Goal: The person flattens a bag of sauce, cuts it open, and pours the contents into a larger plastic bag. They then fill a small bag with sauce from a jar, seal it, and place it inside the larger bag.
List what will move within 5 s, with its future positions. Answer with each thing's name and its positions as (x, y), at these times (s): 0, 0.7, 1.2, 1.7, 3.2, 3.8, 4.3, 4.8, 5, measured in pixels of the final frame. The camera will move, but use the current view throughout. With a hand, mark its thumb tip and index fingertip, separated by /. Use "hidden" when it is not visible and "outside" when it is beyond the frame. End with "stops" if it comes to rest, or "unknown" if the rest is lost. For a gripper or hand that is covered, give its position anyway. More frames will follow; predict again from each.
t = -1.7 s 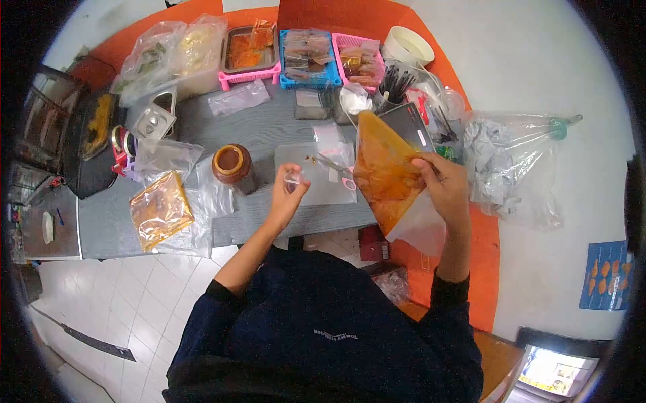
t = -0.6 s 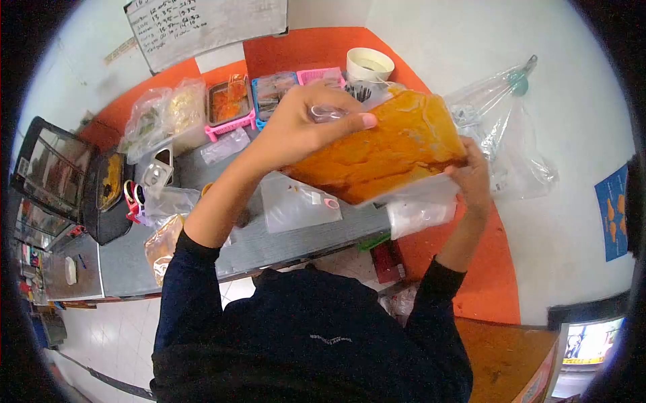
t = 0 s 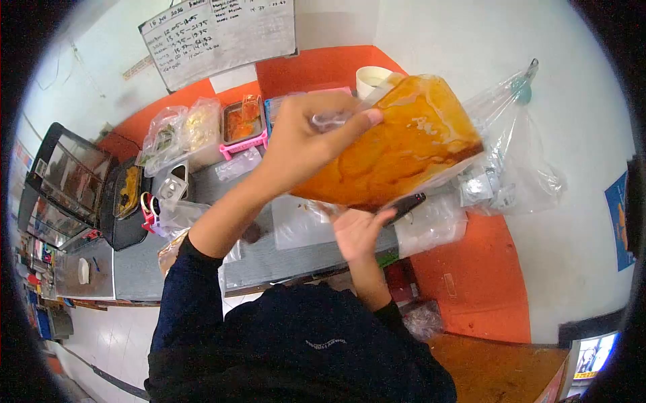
large orange sauce pouch: (394, 146) (421, 152) (427, 197) (393, 199) (304, 188) (340, 201) (366, 200) (366, 215) (367, 217)
small clear zip bag: (331, 121) (313, 183) (316, 205) (319, 228) hidden (240, 219) (276, 240) (310, 215) (321, 212)
left hand: (377, 121)/(368, 123) (332, 209)/(328, 152) (331, 226)/(327, 186) (306, 219)/(344, 200) (288, 178)/(280, 174) (200, 201)/(249, 179) (295, 240)/(279, 226) (323, 216)/(306, 201) (332, 215)/(315, 198)
right hand: (390, 208)/(353, 179) (492, 188)/(485, 160) (503, 200)/(493, 177) (450, 203)/(438, 180) (354, 210)/(374, 190) (359, 197)/(363, 192) (401, 187)/(406, 186) stops

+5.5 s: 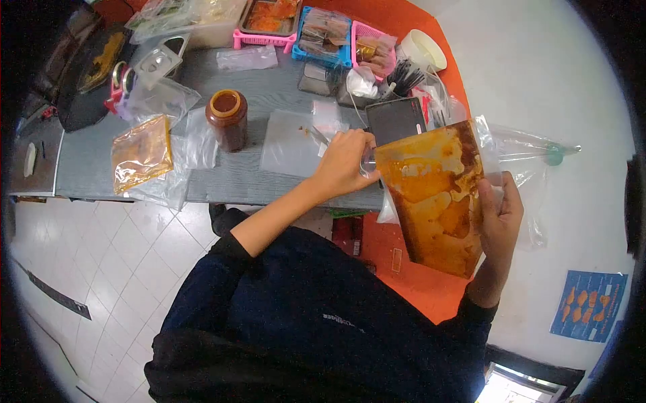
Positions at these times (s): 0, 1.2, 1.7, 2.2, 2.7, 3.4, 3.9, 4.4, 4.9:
large orange sauce pouch: (434, 196) (414, 180) (411, 163) (395, 154) (389, 147) (411, 143) (403, 163) (313, 158) (307, 160)
small clear zip bag: (368, 161) (368, 170) (368, 172) (363, 170) (358, 166) (345, 152) (319, 119) (380, 71) (354, 114)
left hand: (377, 172)/(373, 146) (383, 178)/(374, 151) (383, 181)/(375, 150) (382, 179)/(368, 150) (376, 172)/(365, 143) (355, 163)/(357, 138) (328, 121)/(347, 95) (363, 56)/(414, 19) (397, 124)/(441, 78)
right hand: (482, 182)/(479, 180) (466, 150)/(461, 145) (447, 123)/(443, 112) (417, 101)/(421, 97) (401, 90)/(402, 74) (441, 111)/(437, 103) (438, 182)/(435, 167) (343, 150)/(340, 146) (380, 119)/(378, 105)

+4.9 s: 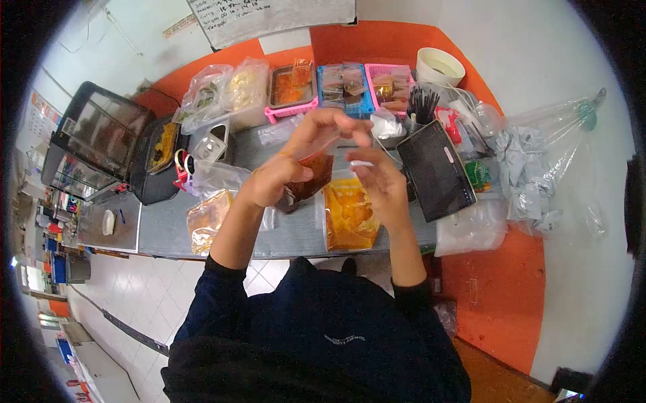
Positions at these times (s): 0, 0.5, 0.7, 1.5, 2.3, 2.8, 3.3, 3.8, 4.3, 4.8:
small clear zip bag: (309, 176) (296, 159) (277, 150) (305, 161) (303, 228) (285, 219) (288, 224) (300, 209) (324, 205) (287, 218)
left hand: (305, 182)/(350, 120) (286, 154)/(301, 111) (262, 140)/(269, 130) (290, 151)/(296, 148) (293, 226)/(295, 225) (279, 219)/(277, 217) (290, 224)/(289, 221) (298, 208)/(296, 203) (310, 207)/(312, 200) (277, 220)/(278, 219)
right hand: (355, 167)/(354, 153) (315, 141)/(318, 138) (292, 138)/(294, 135) (320, 150)/(318, 146) (308, 221)/(309, 219) (289, 213)/(290, 210) (295, 219)/(295, 217) (305, 203)/(306, 200) (336, 200)/(337, 198) (290, 211)/(293, 209)

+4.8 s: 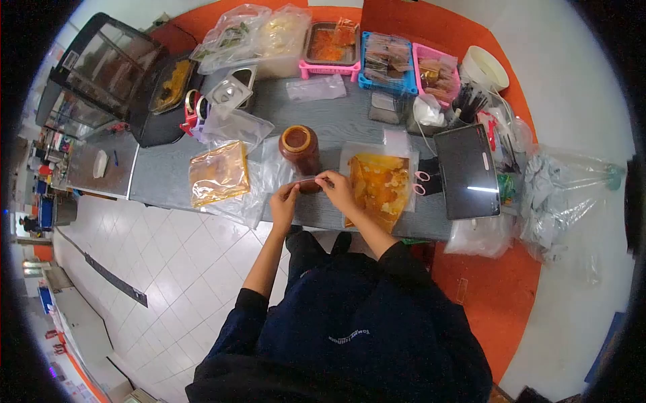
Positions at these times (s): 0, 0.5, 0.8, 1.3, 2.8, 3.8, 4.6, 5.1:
small clear zip bag: hidden hidden hidden hidden (394, 82) (370, 202) (369, 208) (376, 207)
left hand: (299, 186)/(298, 184) (298, 183)/(292, 178) (300, 188)/(293, 178) (293, 202)/(284, 190) (373, 183)/(371, 182) (368, 205)/(366, 207) (377, 223)/(368, 223) (368, 216)/(359, 213)
right hand: (316, 180)/(319, 177) (314, 180)/(319, 174) (326, 185)/(331, 174) (388, 115)/(388, 111) (398, 75)/(398, 77) (383, 195)/(376, 197) (376, 217)/(377, 214) (383, 212)/(387, 210)

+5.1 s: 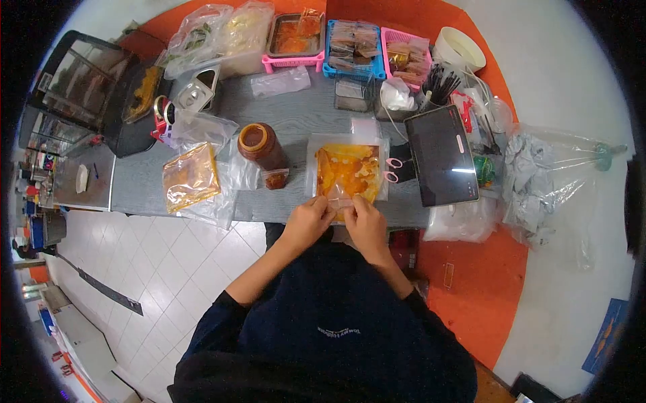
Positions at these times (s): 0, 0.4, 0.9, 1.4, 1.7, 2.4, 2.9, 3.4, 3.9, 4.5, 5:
small clear zip bag: (277, 179) (277, 179) (275, 180) (284, 180) (302, 193) (328, 209) (335, 222) (350, 231) (352, 231) (352, 225) (356, 218)
small clear zip bag: (339, 199) (336, 207) (248, 207) (247, 189) (252, 197) (286, 212) (302, 213) (315, 208) (330, 211) (335, 212) (339, 209)
left hand: (332, 209)/(323, 207) (343, 232)/(334, 204) (255, 201)/(250, 198) (264, 182)/(256, 172) (279, 190)/(275, 184) (314, 211)/(310, 201) (325, 213)/(324, 203) (327, 201)/(317, 189) (328, 207)/(323, 191) (334, 208)/(328, 189) (340, 206)/(330, 187)
right hand: (347, 205)/(351, 203) (339, 207)/(348, 191) (286, 174)/(287, 166) (295, 175)/(294, 171) (320, 185)/(320, 176) (340, 216)/(339, 204) (355, 214)/(352, 207) (365, 214)/(358, 210) (353, 205)/(350, 207) (349, 198)/(350, 202) (352, 193)/(353, 194)

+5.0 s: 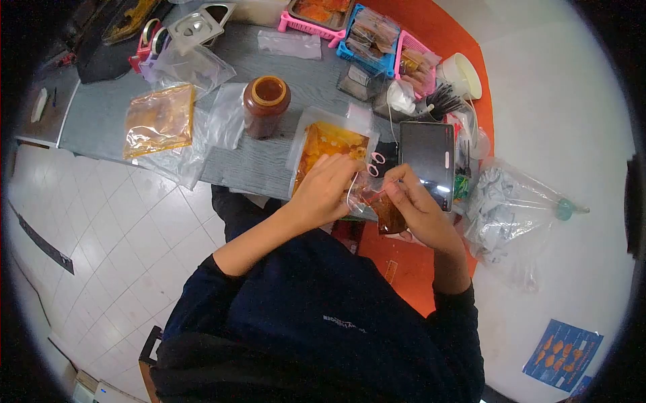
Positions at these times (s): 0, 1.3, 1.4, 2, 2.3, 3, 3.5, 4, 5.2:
small clear zip bag: (388, 211) (379, 192) (386, 186) (456, 164) (493, 193) (510, 209) (491, 192) (489, 185) (499, 184)
small clear zip bag: (359, 195) (361, 178) (357, 169) (413, 145) (455, 161) (483, 187) (477, 160) (469, 149) (481, 135)
left hand: (357, 192)/(360, 172) (362, 184)/(369, 161) (366, 177)/(366, 157) (452, 154)/(442, 126) (494, 168)/(486, 135) (510, 210)/(509, 166) (503, 179)/(499, 142) (498, 169)/(491, 130) (513, 152)/(503, 113)
right hand: (390, 185)/(384, 186) (399, 188)/(395, 185) (409, 187)/(405, 182) (485, 169)/(478, 161) (525, 197)/(523, 189) (540, 212)/(538, 205) (509, 187)/(510, 179) (506, 186)/(504, 179) (482, 200)/(501, 165)

